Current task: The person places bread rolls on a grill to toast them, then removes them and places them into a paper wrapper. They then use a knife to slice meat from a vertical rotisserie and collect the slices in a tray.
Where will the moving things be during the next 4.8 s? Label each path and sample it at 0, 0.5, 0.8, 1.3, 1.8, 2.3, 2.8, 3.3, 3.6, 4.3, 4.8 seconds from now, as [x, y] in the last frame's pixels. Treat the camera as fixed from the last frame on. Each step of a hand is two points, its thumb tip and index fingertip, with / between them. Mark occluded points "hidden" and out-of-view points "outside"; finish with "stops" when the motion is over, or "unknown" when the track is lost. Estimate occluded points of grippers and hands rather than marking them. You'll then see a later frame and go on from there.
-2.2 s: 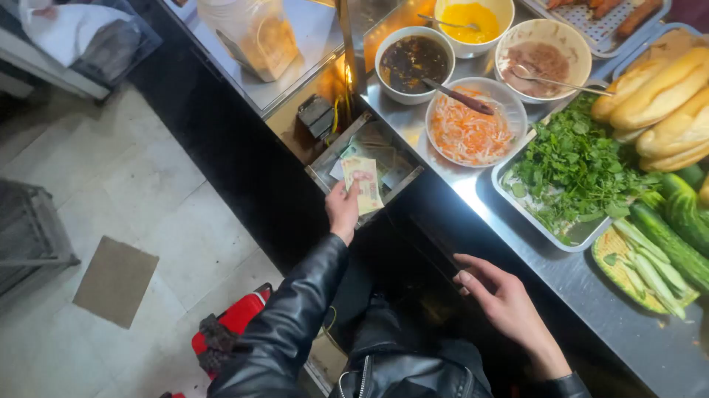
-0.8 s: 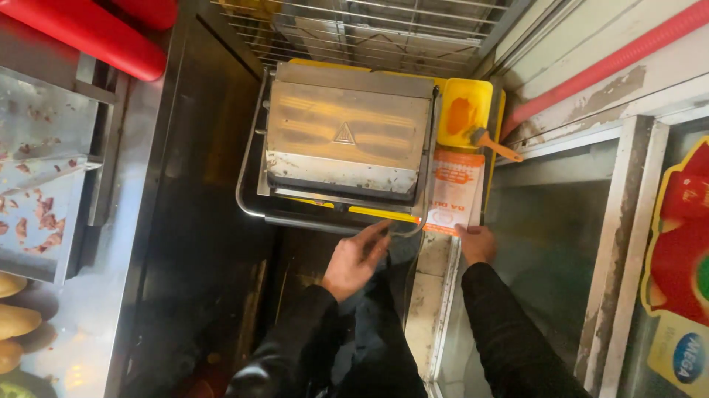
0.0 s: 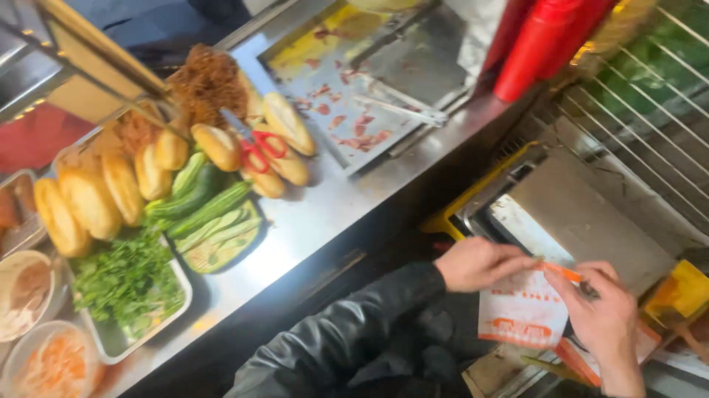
white and orange paper wrapper: [523, 307] [365, 239] [409, 272] [479, 280] [616, 209] [637, 215] [633, 221] [635, 219] [627, 217] [607, 218] [516, 285]
metal tongs: [401, 102] [401, 102] [420, 132] [504, 372] [540, 313] [553, 291] [546, 272] [556, 286] [531, 287] [469, 283] outside
steel sandwich grill lid: [582, 227] [582, 227] [582, 227] [575, 234] [651, 224] [658, 218] [652, 221] [648, 222] [642, 218] [634, 232] [581, 236]
toasted bread roll: hidden hidden hidden hidden [630, 268] [633, 262] [613, 248] [579, 235] [579, 235] [538, 254] [528, 368]
left hand: [526, 268]/[532, 266] [355, 237]/[347, 247] [409, 270]/[407, 266] [466, 270]/[469, 263] [594, 196]/[581, 179] [605, 195]/[595, 184] [599, 200]/[587, 189] [601, 198]/[591, 188] [597, 199]/[588, 186] [583, 202]/[571, 189] [498, 271]/[481, 277]
right hand: [551, 278]/[566, 281] [400, 115]/[423, 88] [419, 150]/[434, 143] [494, 394]/[485, 389] [536, 331]/[527, 325] [544, 305]/[547, 303] [541, 287]/[547, 291] [552, 307]/[563, 313] [532, 307]/[534, 305] [462, 299]/[465, 294] outside

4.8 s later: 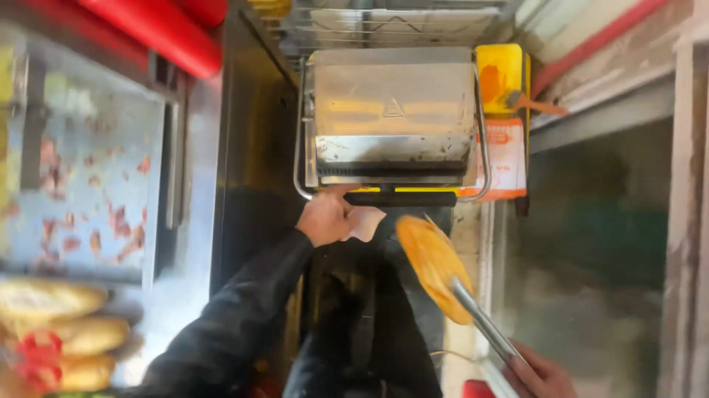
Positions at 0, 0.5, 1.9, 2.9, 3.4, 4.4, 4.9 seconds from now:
white and orange paper wrapper: [363, 223] [116, 213] hidden [7, 356] stops
white and orange paper wrapper: [502, 159] hidden [493, 156] [405, 289] [382, 247] [378, 102] [373, 224]
metal tongs: [487, 326] [362, 235] [516, 161] [447, 201] [453, 220] [449, 153] [434, 170]
steel sandwich grill lid: [392, 111] [394, 109] [394, 109] [394, 109] [394, 109] [416, 61] [393, 116]
toasted bread roll: [435, 268] [225, 283] hidden [17, 383] stops
toasted bread roll: hidden hidden hidden hidden hidden [445, 121] [395, 144]
left hand: [353, 215]/[346, 232] [171, 263]/[171, 270] unknown
right hand: [510, 359]/[506, 343] [386, 275]/[377, 236] [505, 186]/[514, 193] [417, 259]/[433, 247] [433, 270]/[460, 246] [452, 180]/[451, 174] unknown

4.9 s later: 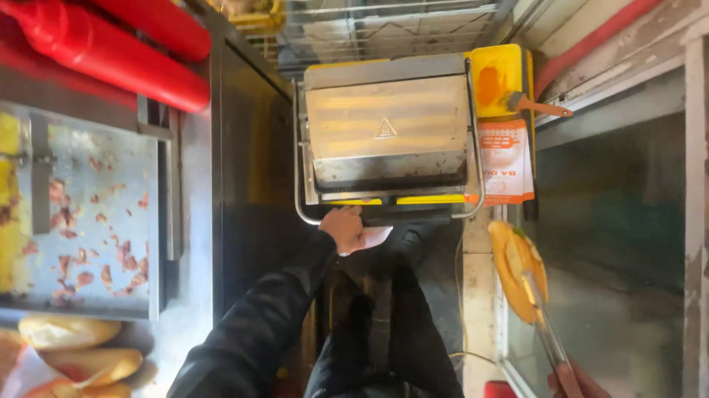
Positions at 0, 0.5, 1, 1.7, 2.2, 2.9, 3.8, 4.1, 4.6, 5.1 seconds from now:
white and orange paper wrapper: [24, 374] [24, 374] hidden hidden hidden hidden outside outside outside hidden
white and orange paper wrapper: [373, 237] [253, 233] outside outside outside outside outside outside outside outside
metal tongs: [431, 180] [409, 208] [204, 260] [135, 227] stops
steel sandwich grill lid: [385, 128] [309, 200] stops
toasted bread roll: [388, 157] [319, 196] [66, 370] [43, 397] outside outside outside outside outside hidden
left hand: [364, 241]/[357, 242] [267, 250]/[274, 248] outside outside outside outside outside outside outside outside

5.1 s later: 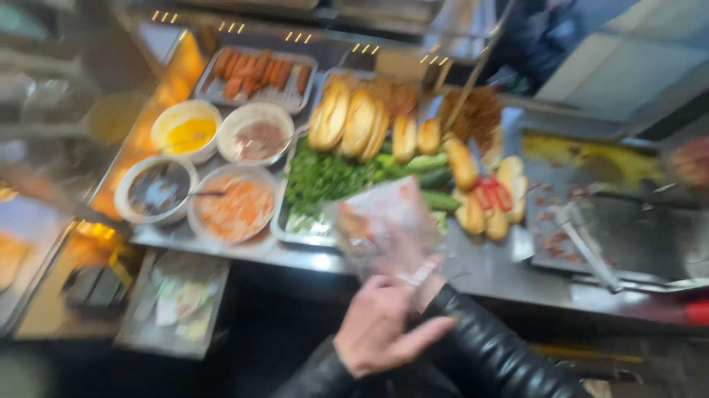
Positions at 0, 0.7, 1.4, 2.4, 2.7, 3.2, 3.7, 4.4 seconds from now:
white and orange paper wrapper: [388, 227] [453, 212] [537, 55] [479, 75] [494, 67] hidden hidden hidden
clear plastic bag: [385, 232] [454, 211] [545, 40] [479, 75] [493, 69] hidden hidden hidden
left hand: [434, 313]/[424, 290] [487, 137]/[482, 124] outside [537, 6]/[522, 0] outside [548, 1]/outside [675, 306]/[665, 327] outside
right hand: [378, 219]/[364, 229] [501, 184]/[510, 122] outside [504, 37]/[505, 42] [510, 47]/[526, 30] [549, 136]/[543, 123] outside outside

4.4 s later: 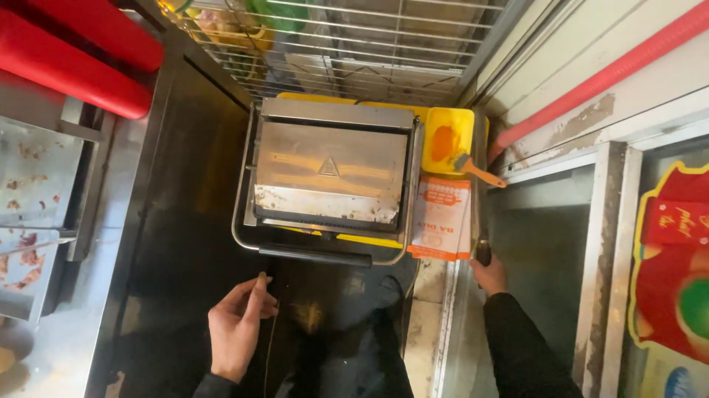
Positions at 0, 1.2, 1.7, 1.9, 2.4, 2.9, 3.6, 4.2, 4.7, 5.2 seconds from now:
metal tongs: [31, 243] [26, 225] outside outside outside outside outside outside outside outside
long carving knife: [481, 188] hidden outside outside outside outside outside outside outside outside
left hand: [261, 282]/[270, 281] [14, 236]/[59, 248] outside outside outside outside outside outside outside outside

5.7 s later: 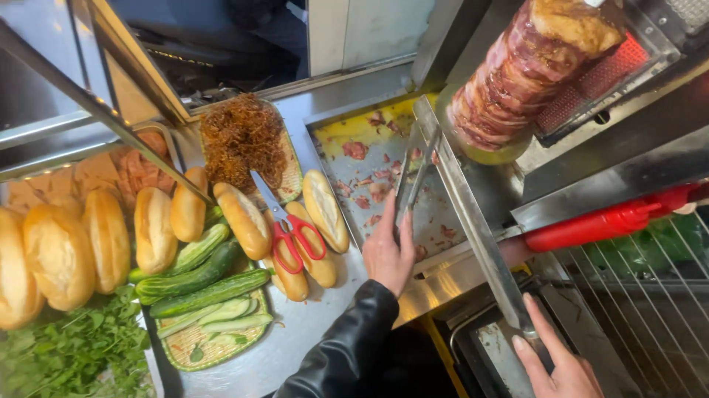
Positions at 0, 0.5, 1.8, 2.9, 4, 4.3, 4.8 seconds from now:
metal tongs: [414, 177] [435, 137] [469, 103] [428, 138] [424, 158] [417, 168] [430, 117]
long carving knife: [470, 216] [546, 107] [512, 48] [479, 86] [508, 229] [485, 214] [523, 153]
left hand: [403, 217]/[387, 189] [424, 181]/[417, 162] [455, 152]/[453, 135] [431, 181]/[425, 161] [423, 191]/[413, 173] [410, 207]/[399, 182] [426, 171]/[413, 146]
right hand: [519, 336]/[529, 292] [556, 289]/[574, 244] [506, 157]/[531, 111] [491, 202]/[513, 163] [568, 363]/[573, 316] [544, 344]/[546, 302] [569, 311]/[585, 266]

